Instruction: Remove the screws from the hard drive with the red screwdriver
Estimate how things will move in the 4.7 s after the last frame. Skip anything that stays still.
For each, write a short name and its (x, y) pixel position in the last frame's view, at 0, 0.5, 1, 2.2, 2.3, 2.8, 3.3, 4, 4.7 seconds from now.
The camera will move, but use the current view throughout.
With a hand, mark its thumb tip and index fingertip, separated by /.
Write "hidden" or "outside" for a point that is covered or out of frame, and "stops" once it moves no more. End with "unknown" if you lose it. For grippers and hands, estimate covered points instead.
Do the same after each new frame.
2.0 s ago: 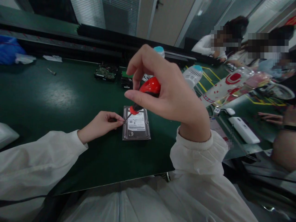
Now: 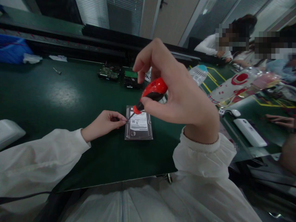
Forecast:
red and black screwdriver: (147, 98) (145, 95) (147, 97) (142, 94) (142, 93) (143, 91) (140, 89) (143, 91) (144, 93)
right hand: (141, 100)/(139, 82) (136, 96)/(136, 81) (140, 101)/(135, 83) (138, 100)/(130, 91) (134, 97)/(129, 87) (128, 94)/(128, 81) (127, 92)/(127, 72) (134, 92)/(131, 80) (135, 96)/(138, 78)

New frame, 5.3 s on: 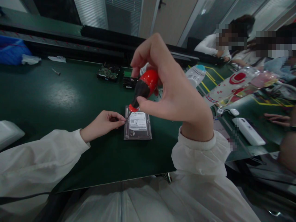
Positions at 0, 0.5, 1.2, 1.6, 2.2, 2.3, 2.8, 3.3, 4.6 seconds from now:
right hand: (137, 98)/(136, 77) (138, 98)/(135, 83) (136, 93)/(133, 84) (137, 95)/(134, 88) (137, 93)/(135, 88) (140, 97)/(133, 89) (134, 92)/(136, 88) (139, 97)/(134, 88) (133, 96)/(138, 84)

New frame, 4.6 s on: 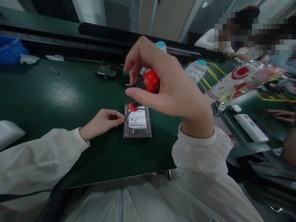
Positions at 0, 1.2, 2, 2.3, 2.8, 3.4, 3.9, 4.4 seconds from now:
right hand: (130, 92)/(134, 79) (131, 91)/(130, 75) (136, 95)/(131, 79) (128, 93)/(132, 78) (135, 95)/(132, 76) (129, 90)/(129, 79) (136, 90)/(131, 87) (131, 87)/(129, 80)

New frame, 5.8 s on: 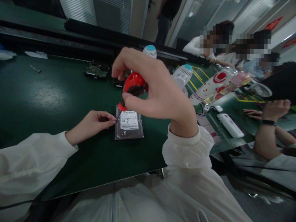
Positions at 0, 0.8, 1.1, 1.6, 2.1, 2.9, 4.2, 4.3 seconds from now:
right hand: (128, 93)/(119, 85) (124, 94)/(116, 84) (127, 94)/(119, 83) (124, 88)/(123, 81) (125, 92)/(120, 79) (121, 93)/(118, 76) (122, 88)/(118, 63) (127, 93)/(118, 66)

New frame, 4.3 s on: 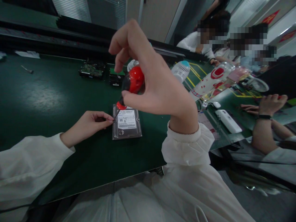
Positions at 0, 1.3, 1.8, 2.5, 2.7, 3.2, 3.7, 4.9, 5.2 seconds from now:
red and black screwdriver: (129, 88) (128, 84) (127, 86) (130, 88) (128, 87) (128, 88) (125, 85) (174, 113) (165, 132)
right hand: (122, 91)/(110, 63) (121, 84)/(113, 61) (122, 90)/(110, 63) (126, 88)/(113, 65) (126, 90)/(116, 70) (124, 93)/(115, 74) (115, 88)/(111, 71) (178, 113)/(180, 111) (165, 136)/(164, 132)

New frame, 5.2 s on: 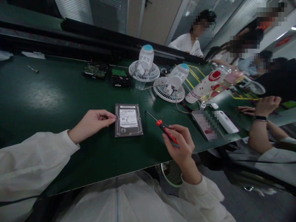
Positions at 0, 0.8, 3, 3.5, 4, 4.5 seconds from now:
red and black screwdriver: (165, 130) (158, 134) stops
left hand: (116, 121)/(116, 119) (113, 113)/(116, 115) stops
right hand: (165, 134)/(164, 131) (151, 106)/(152, 103) unknown

